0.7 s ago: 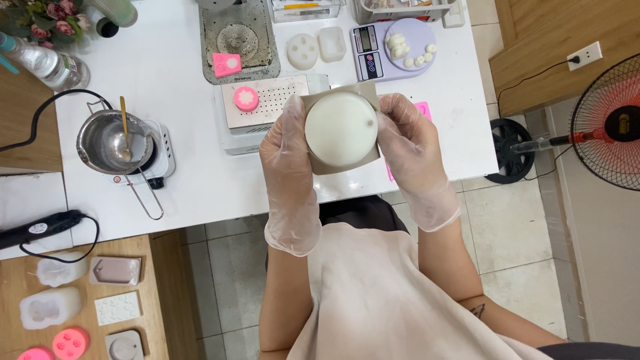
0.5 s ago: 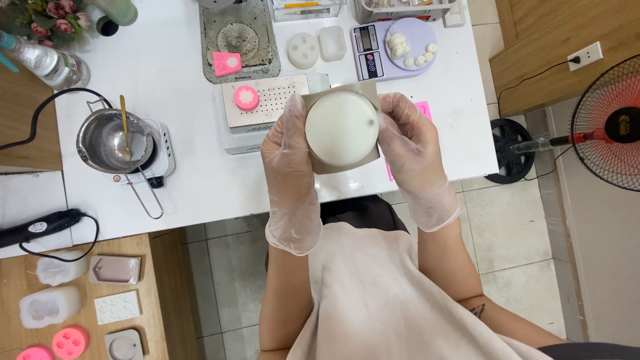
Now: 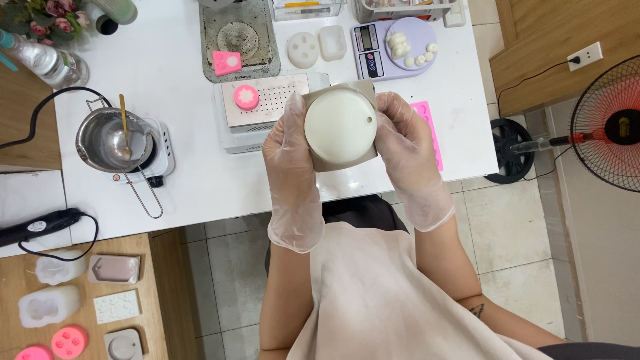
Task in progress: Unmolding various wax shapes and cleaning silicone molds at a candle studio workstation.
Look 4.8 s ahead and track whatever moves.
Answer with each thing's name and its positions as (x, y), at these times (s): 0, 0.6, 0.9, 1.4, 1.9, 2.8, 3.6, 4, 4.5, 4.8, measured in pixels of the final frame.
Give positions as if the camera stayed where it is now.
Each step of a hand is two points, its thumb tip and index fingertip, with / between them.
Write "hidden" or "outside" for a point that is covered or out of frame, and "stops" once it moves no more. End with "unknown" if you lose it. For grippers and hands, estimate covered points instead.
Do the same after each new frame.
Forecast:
round white wax disc: (340, 126) (338, 124) (336, 124) (335, 123) (334, 118) (342, 130) (326, 139) (325, 141) (333, 150) (332, 155)
gray square silicone mold: (340, 127) (338, 126) (336, 126) (335, 124) (332, 121) (340, 127) (326, 139) (325, 143) (332, 154) (332, 158)
left hand: (289, 104)/(311, 116) (287, 101)/(310, 117) (288, 103)/(310, 115) (293, 100)/(313, 111) (275, 107)/(304, 103) (306, 113)/(309, 130) (279, 109)/(292, 131) (288, 115)/(296, 130) (304, 117)/(312, 131) (307, 117)/(315, 126)
right hand: (372, 115)/(364, 118) (368, 116)/(359, 116) (364, 115)/(356, 115) (362, 116)/(355, 115) (361, 112)/(353, 111) (382, 89)/(359, 97) (353, 100)/(345, 115) (350, 115)/(339, 106) (350, 150)/(338, 131) (349, 161)/(338, 153)

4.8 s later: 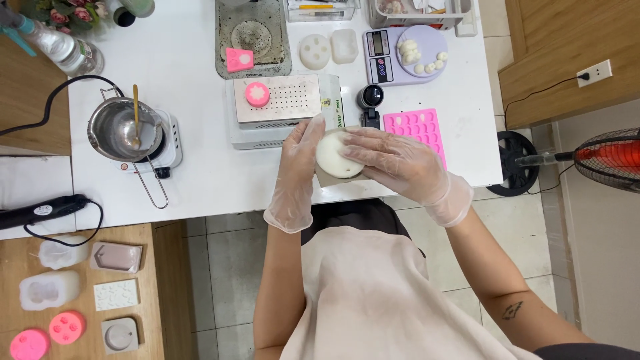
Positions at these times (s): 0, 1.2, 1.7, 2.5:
round white wax disc: (340, 154) (375, 110) (370, 122) (364, 129)
gray square silicone mold: (339, 158) (341, 138) (336, 140) (335, 143)
left hand: (317, 116)/(324, 125) (344, 147)/(334, 113) (344, 156)/(330, 113) (349, 158)/(331, 112)
right hand: (357, 161)/(347, 151) (401, 111)/(389, 107) (401, 122)/(384, 114) (397, 124)/(379, 110)

